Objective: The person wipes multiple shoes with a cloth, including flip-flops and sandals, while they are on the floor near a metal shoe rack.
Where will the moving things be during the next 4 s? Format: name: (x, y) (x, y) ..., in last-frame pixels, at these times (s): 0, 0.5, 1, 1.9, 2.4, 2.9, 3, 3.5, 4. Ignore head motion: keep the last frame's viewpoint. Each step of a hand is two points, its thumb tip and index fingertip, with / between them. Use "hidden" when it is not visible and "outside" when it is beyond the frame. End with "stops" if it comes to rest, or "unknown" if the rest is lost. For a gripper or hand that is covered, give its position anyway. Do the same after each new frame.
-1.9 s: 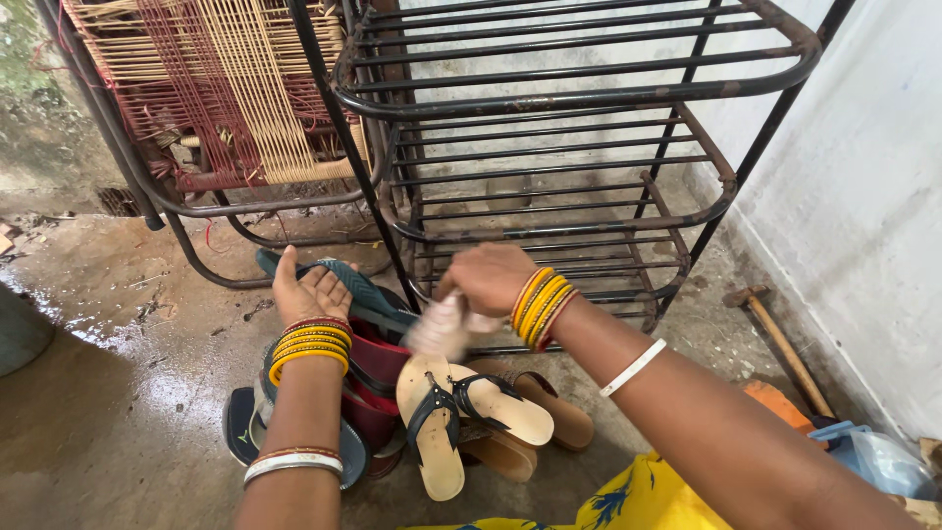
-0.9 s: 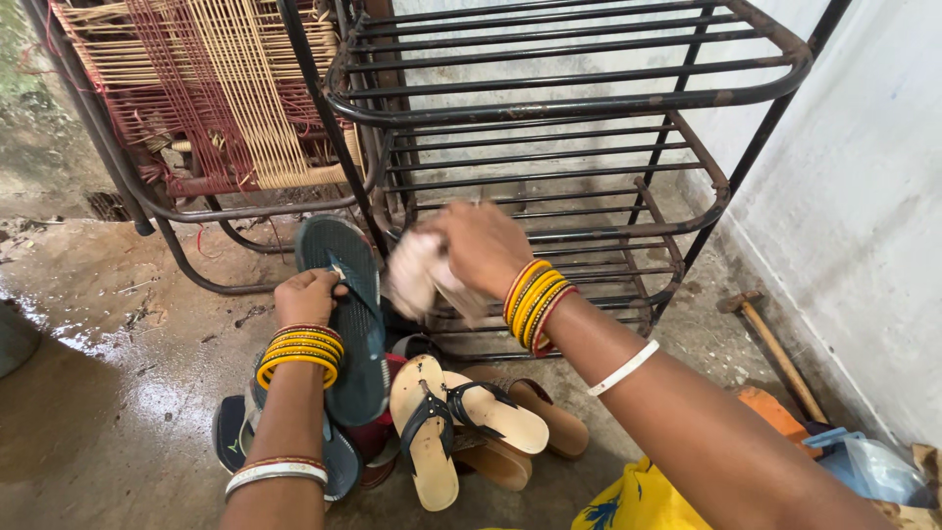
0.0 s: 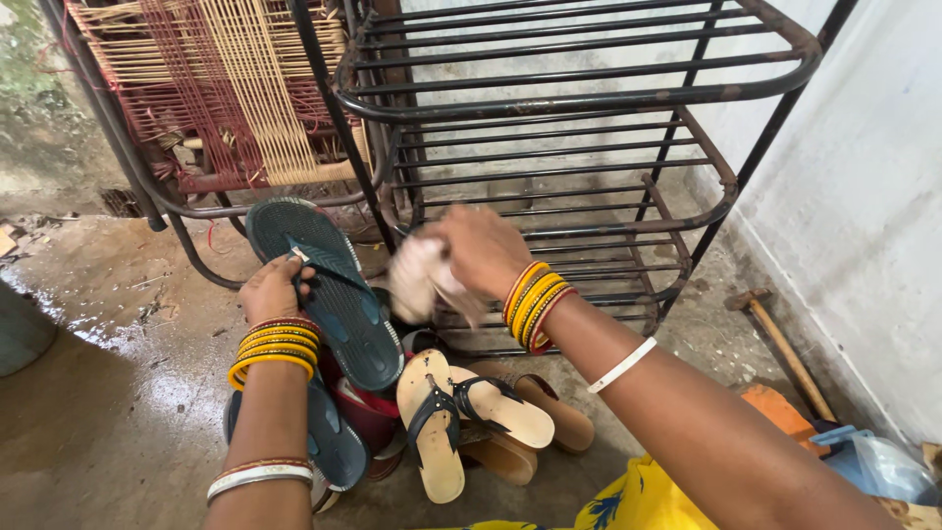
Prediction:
dark teal flip-flop: (331, 291) (326, 299) (306, 299) (303, 305) (351, 289) (318, 304) (265, 341) (225, 321) (240, 330)
white cloth with pink stripes: (424, 280) (384, 251) (359, 256) (387, 357) (377, 367) (388, 343) (364, 280) (365, 223) (332, 204)
left hand: (296, 258)/(300, 253) (275, 252)/(289, 256) (232, 249)/(279, 258) (267, 266)/(273, 264) (325, 270)/(295, 272) (326, 283)/(331, 297) (315, 287)/(311, 296) (310, 297)/(301, 289) (319, 292)/(304, 287)
right hand: (456, 257)/(421, 243) (440, 254)/(407, 249) (411, 268)/(387, 257) (413, 327)/(364, 271) (389, 331)/(376, 304) (394, 308)/(367, 292) (399, 252)/(375, 233) (399, 235)/(374, 215) (397, 239)/(354, 203)

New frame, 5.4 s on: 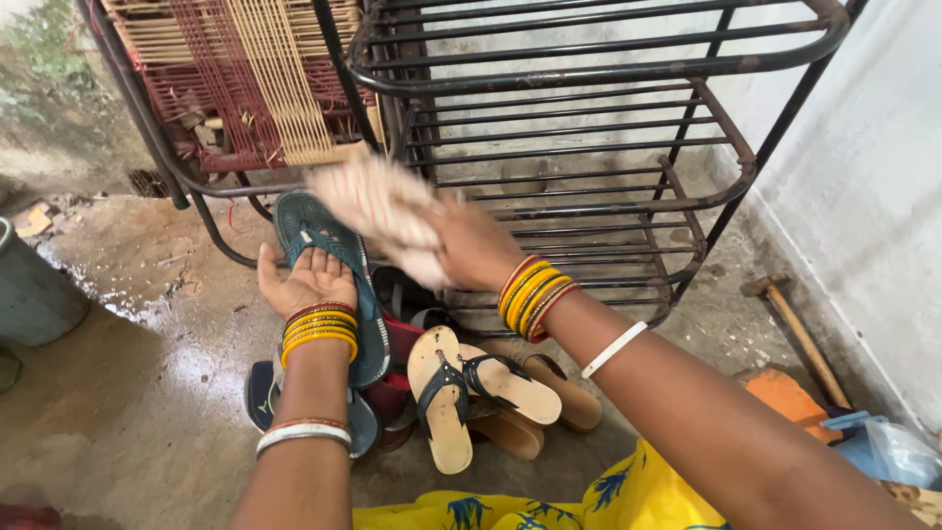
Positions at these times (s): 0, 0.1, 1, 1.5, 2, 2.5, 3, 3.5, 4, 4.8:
dark teal flip-flop: (339, 280) (333, 276) (336, 275) (338, 277) (274, 313) (266, 302) (346, 288) (344, 300) (333, 294) (331, 292)
white cloth with pink stripes: (383, 209) (420, 296) (438, 301) (470, 307) (462, 300) (433, 286) (401, 251) (388, 225) (369, 211) (419, 292)
left hand: (266, 242)/(318, 239) (252, 248)/(312, 239) (246, 248)/(311, 230) (275, 240)/(325, 234) (338, 266)/(325, 264) (339, 268)/(332, 262) (311, 250)/(322, 265) (272, 263)/(305, 277) (258, 265)/(304, 274) (250, 268)/(307, 270)
right hand: (433, 246)/(400, 202) (456, 275)/(412, 261) (468, 275)/(424, 277) (477, 273)/(444, 284) (450, 278)/(441, 281) (449, 263)/(422, 261) (430, 247)/(401, 237) (433, 255)/(410, 239) (420, 236)/(390, 215) (442, 272)/(410, 272)

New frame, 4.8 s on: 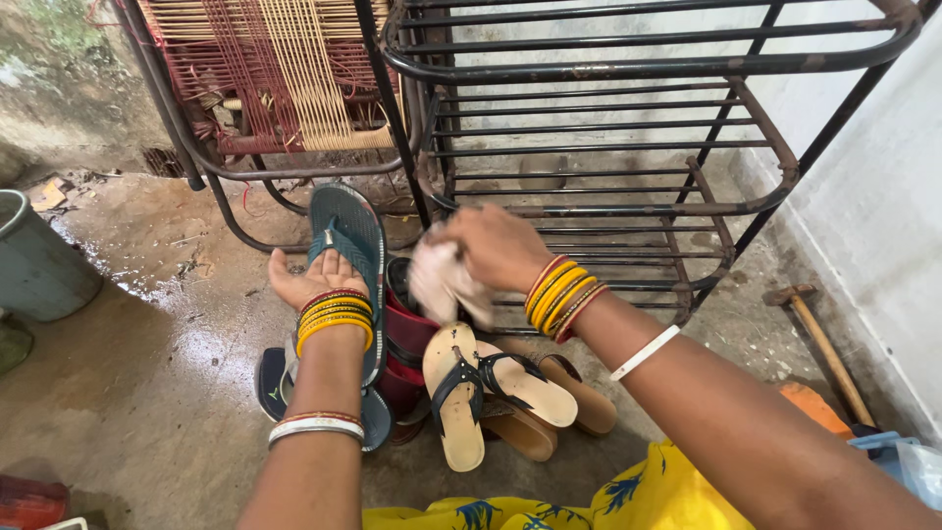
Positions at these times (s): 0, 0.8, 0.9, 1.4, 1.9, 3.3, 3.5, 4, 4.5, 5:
dark teal flip-flop: (352, 277) (388, 225) (391, 227) (400, 234) (400, 245) (363, 270) (361, 261) (378, 270) (376, 276) (385, 283)
white cloth with pink stripes: (445, 281) (443, 324) (443, 323) (437, 319) (419, 317) (378, 178) (446, 292) (490, 309) (481, 272) (469, 262)
left hand: (273, 248)/(328, 254) (314, 229)/(365, 225) (321, 226)/(376, 220) (354, 215)/(386, 221) (379, 229)/(379, 244) (278, 208)/(333, 240) (276, 207)/(343, 237) (312, 202)/(372, 234) (314, 203)/(369, 245) (322, 206)/(380, 245)
right hand: (469, 262)/(437, 260) (444, 291)/(413, 235) (437, 291)/(419, 233) (425, 280)/(410, 242) (433, 277)/(422, 251) (440, 213)/(398, 167) (479, 287)/(451, 279) (501, 269)/(466, 264) (502, 244)/(468, 240) (498, 241)/(468, 232)

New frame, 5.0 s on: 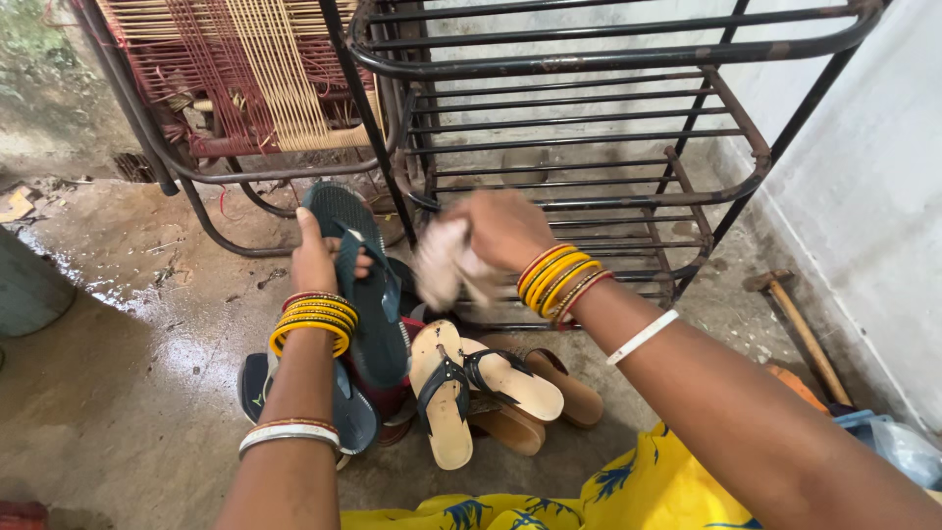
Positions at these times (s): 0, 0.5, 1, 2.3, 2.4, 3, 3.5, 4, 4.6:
dark teal flip-flop: (362, 286) (366, 277) (352, 273) (348, 285) (349, 289) (351, 306) (349, 301) (342, 293) (346, 289)
white cloth with pink stripes: (446, 262) (429, 249) (405, 217) (445, 271) (397, 186) (384, 188) (411, 252) (449, 315) (431, 268)
left hand: (294, 209)/(357, 248) (275, 226)/(344, 245) (262, 228)/(328, 250) (315, 236)/(333, 247) (320, 234)/(335, 249) (346, 242)/(348, 265) (333, 242)/(338, 259) (311, 238)/(322, 255) (288, 225)/(330, 250)
right hand: (474, 240)/(443, 231) (466, 234)/(436, 219) (456, 237)/(426, 226) (472, 255)/(437, 245) (436, 213)/(419, 189) (416, 207)/(397, 180) (454, 254)/(424, 245) (476, 273)/(441, 288) (461, 236)/(430, 234)

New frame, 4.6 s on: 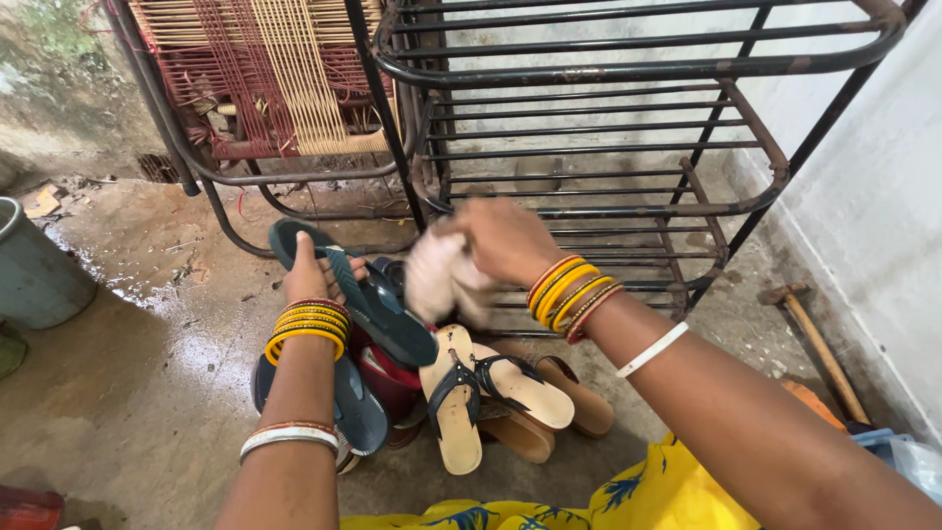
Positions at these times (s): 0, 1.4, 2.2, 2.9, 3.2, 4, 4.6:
dark teal flip-flop: (358, 294) (359, 329) (335, 290) (351, 291) (348, 283) (368, 290) (404, 268)
white cloth with pink stripes: (443, 275) (452, 236) (485, 340) (405, 223) (452, 320) (431, 341) (417, 335)
left hand: (304, 230)/(344, 255) (373, 279)/(362, 296) (297, 250)/(304, 257) (291, 226)/(336, 253) (290, 226)/(334, 254) (350, 231)/(353, 256) (371, 249)/(368, 268)
right hand: (473, 245)/(442, 242) (467, 256)/(442, 239) (486, 303)/(455, 306) (440, 234)/(413, 212) (473, 297)/(446, 297) (448, 305)/(402, 263) (434, 302)/(421, 274)

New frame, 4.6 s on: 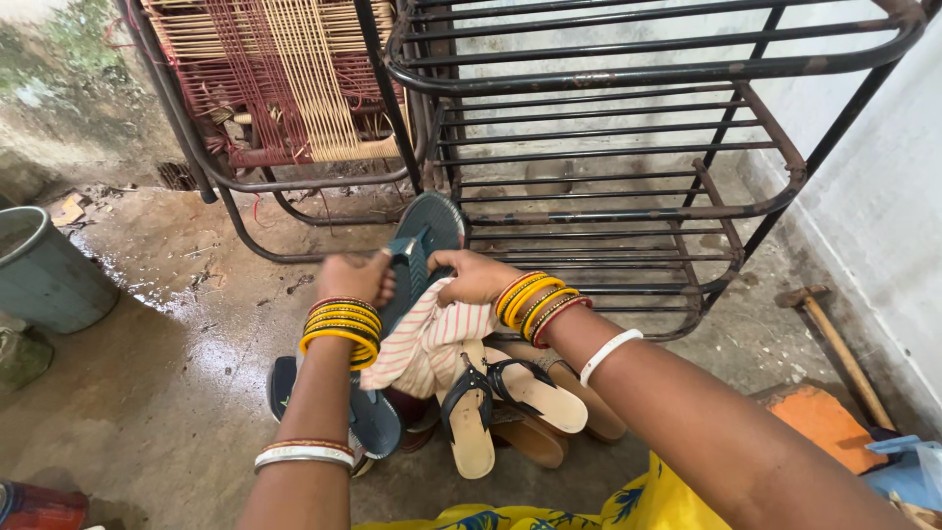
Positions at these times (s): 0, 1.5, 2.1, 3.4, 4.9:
dark teal flip-flop: (411, 272) (279, 320) (299, 331) (312, 346) (356, 304)
white cloth with pink stripes: (424, 339) (434, 270) (391, 229) (389, 233) (393, 296)
left hand: (379, 253)/(375, 272) (353, 294)/(335, 284) (362, 300)/(345, 297) (358, 302)/(343, 301) (286, 260)/(355, 268)
right hand: (441, 306)/(427, 278) (479, 289)/(444, 286) (440, 250)/(400, 231) (427, 273)/(397, 248) (423, 305)/(400, 285)

